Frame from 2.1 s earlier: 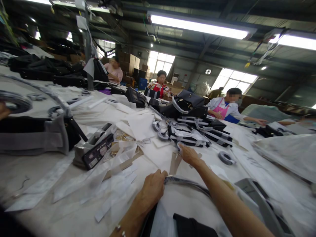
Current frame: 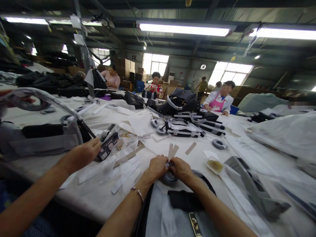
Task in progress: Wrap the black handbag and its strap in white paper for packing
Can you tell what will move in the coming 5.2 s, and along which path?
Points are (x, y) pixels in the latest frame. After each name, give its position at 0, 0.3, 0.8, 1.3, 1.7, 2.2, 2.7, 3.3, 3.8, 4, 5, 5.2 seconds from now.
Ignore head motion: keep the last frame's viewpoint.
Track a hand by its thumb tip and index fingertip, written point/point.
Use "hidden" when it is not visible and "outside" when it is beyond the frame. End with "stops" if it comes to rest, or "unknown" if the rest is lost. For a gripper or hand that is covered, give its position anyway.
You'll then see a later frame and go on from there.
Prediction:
black handbag wrapped in white paper: (182, 214) (175, 202) (173, 190) (180, 187) (177, 190) (174, 203) (174, 203) (174, 203) (174, 203) (174, 203) (178, 221) (183, 222)
brown cardboard strip: (171, 151) (171, 151) (171, 150) (171, 158) (172, 156) (168, 148) (167, 154) (161, 151) (168, 159) (171, 161) (176, 157) (175, 173)
left hand: (166, 166)/(167, 162) (167, 165)/(165, 160) (137, 167)/(131, 163) (149, 155)/(147, 156) (167, 167)/(168, 163) (163, 152)/(162, 150) (157, 147)/(158, 150) (158, 143)/(158, 145) (161, 146)/(160, 154) (164, 149)/(162, 157) (168, 161)/(169, 156) (168, 168)/(170, 163)
right hand: (171, 167)/(170, 163) (175, 160)/(173, 162) (168, 156)/(171, 148) (167, 150)/(169, 148) (172, 156)/(171, 149) (169, 151)/(169, 151) (167, 150)/(167, 153) (163, 154)/(161, 155) (169, 162)/(168, 165) (178, 164)/(177, 165) (181, 159)/(184, 159) (176, 177)/(178, 177)

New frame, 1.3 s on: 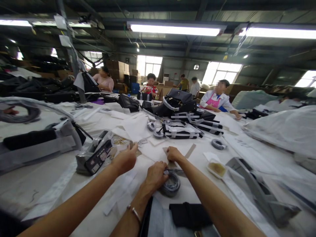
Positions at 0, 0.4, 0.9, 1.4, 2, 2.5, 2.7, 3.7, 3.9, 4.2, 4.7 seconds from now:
black handbag wrapped in white paper: (185, 221) (181, 218) outside outside outside outside outside outside outside outside outside
brown cardboard strip: (171, 163) (172, 162) (167, 153) (166, 161) (160, 158) (167, 168) (171, 171) (176, 167) (176, 185) (172, 184) (168, 184)
left hand: (146, 164)/(145, 165) (167, 175)/(168, 171) (162, 159)/(161, 157) (155, 154)/(156, 157) (156, 150)/(156, 152) (159, 154)/(159, 162) (162, 157)/(162, 165) (168, 169)/(168, 163) (168, 177)/(170, 171) (167, 176)/(169, 171) (165, 175)/(167, 170)
right hand: (166, 155)/(168, 153) (172, 161)/(170, 153) (169, 157)/(168, 157) (166, 156)/(166, 159) (162, 162)/(160, 163) (169, 171)/(168, 174) (179, 175)/(178, 175) (183, 169)/(185, 167) (178, 188)/(180, 188) (176, 187)/(175, 189) (173, 190)/(171, 194)

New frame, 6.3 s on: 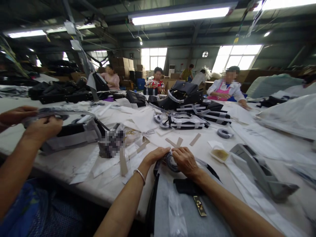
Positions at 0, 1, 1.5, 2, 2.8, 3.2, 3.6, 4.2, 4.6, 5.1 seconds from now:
black handbag wrapped in white paper: (188, 204) (193, 209) (192, 215) (191, 213) (193, 217) (189, 211) (190, 213) (189, 213) (186, 209) (189, 203)
coiled strap wrapped in white paper: (173, 161) (177, 167) (176, 167) (174, 168) (176, 170) (174, 172) (173, 172) (172, 172) (173, 170) (175, 168)
brown cardboard strip: hidden (175, 146) (174, 147) (176, 154) (178, 160) (173, 161) hidden hidden hidden hidden
left hand: (171, 148)/(170, 155) (179, 153)/(174, 155) (178, 155)/(175, 154) (176, 159)/(172, 156) (175, 160)/(174, 158) (173, 166)/(172, 161) (171, 164)/(173, 161) (171, 164)/(173, 160) (172, 163)/(173, 160) (174, 161)/(172, 160)
right hand: (174, 155)/(172, 156) (180, 157)/(177, 160) (174, 157)/(178, 154) (175, 159)/(176, 158) (176, 164)/(175, 160) (173, 163)/(173, 162) (175, 163)/(173, 163) (175, 163)/(173, 161) (175, 162)/(172, 161) (279, 172)/(277, 175)

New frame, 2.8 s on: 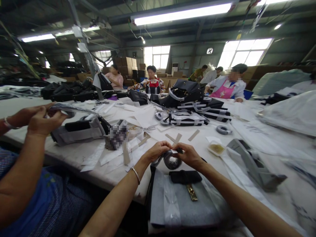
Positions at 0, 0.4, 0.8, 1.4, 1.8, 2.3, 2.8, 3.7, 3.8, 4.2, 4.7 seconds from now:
black handbag wrapped in white paper: (184, 196) (183, 195) (184, 197) (183, 197) (181, 193) (183, 188) (182, 188) (185, 193) (187, 193) (182, 193) (181, 191)
coiled strap wrapped in white paper: (172, 159) (171, 162) (170, 163) (170, 163) (170, 161) (172, 159) (170, 153) (169, 152) (170, 152) (167, 152) (171, 151)
left hand: (171, 150)/(171, 149) (170, 157)/(170, 153) (169, 156)/(171, 153) (169, 156)/(171, 152) (170, 155)/(171, 153) (171, 153)/(170, 152) (171, 150)/(168, 149) (170, 151)/(168, 151) (170, 151)/(168, 150) (167, 150)/(167, 149) (167, 149)/(166, 148)
right hand: (172, 154)/(172, 151) (171, 155)/(170, 154) (173, 155)/(171, 155) (172, 155)/(171, 154) (173, 155)/(170, 153) (267, 163)/(266, 165) (270, 167)/(273, 169) unknown

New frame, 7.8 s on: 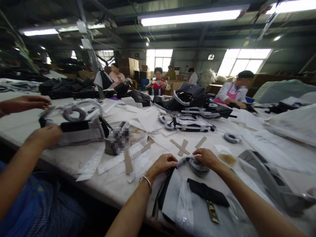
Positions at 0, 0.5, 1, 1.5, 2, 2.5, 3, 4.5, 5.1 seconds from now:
black handbag wrapped in white paper: (200, 204) (203, 209) (205, 204) (204, 208) (204, 216) (204, 216) (204, 216) (204, 216) (206, 219)
coiled strap wrapped in white paper: (199, 165) (192, 168) stops
hang tag with string: hidden hidden (159, 131) (157, 139) (183, 178) (186, 187) (189, 180) (208, 174) (206, 197)
left hand: (178, 164)/(178, 164) (166, 150)/(168, 150) (159, 137)/(157, 136) (160, 128)/(156, 127) (194, 158)/(186, 154) (195, 163)/(192, 161) (187, 161)/(185, 160) (190, 163)/(192, 160) (174, 169)/(178, 168)
right hand: (194, 158)/(191, 156) (172, 193)/(168, 189) (173, 191)/(168, 187) (176, 185)/(171, 178) (186, 181)/(177, 165) (197, 170)/(187, 171) (207, 163)/(197, 168) (233, 157)/(228, 159) (186, 181)/(184, 183)

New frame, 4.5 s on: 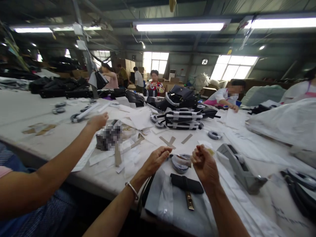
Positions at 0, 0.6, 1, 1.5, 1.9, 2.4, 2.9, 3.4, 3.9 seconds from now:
hang tag with string: (183, 161) (183, 182) (172, 173) (174, 173) (170, 169) (169, 169) (167, 168) (166, 161) (165, 157)
left hand: (169, 153)/(172, 151) (159, 162)/(163, 161) (163, 159)/(165, 158) (159, 160)/(163, 161) (159, 157)/(159, 159) (160, 155)/(159, 157) (161, 154)/(158, 156) (161, 153)/(157, 156) (161, 156)/(158, 156)
right hand: (200, 145)/(198, 148) (167, 170)/(166, 172) (164, 166)/(162, 166) (163, 163)/(163, 164) (174, 168)/(169, 161) (174, 171)/(173, 166) (169, 170)/(169, 165) (171, 170)/(170, 165) (168, 156)/(168, 156)

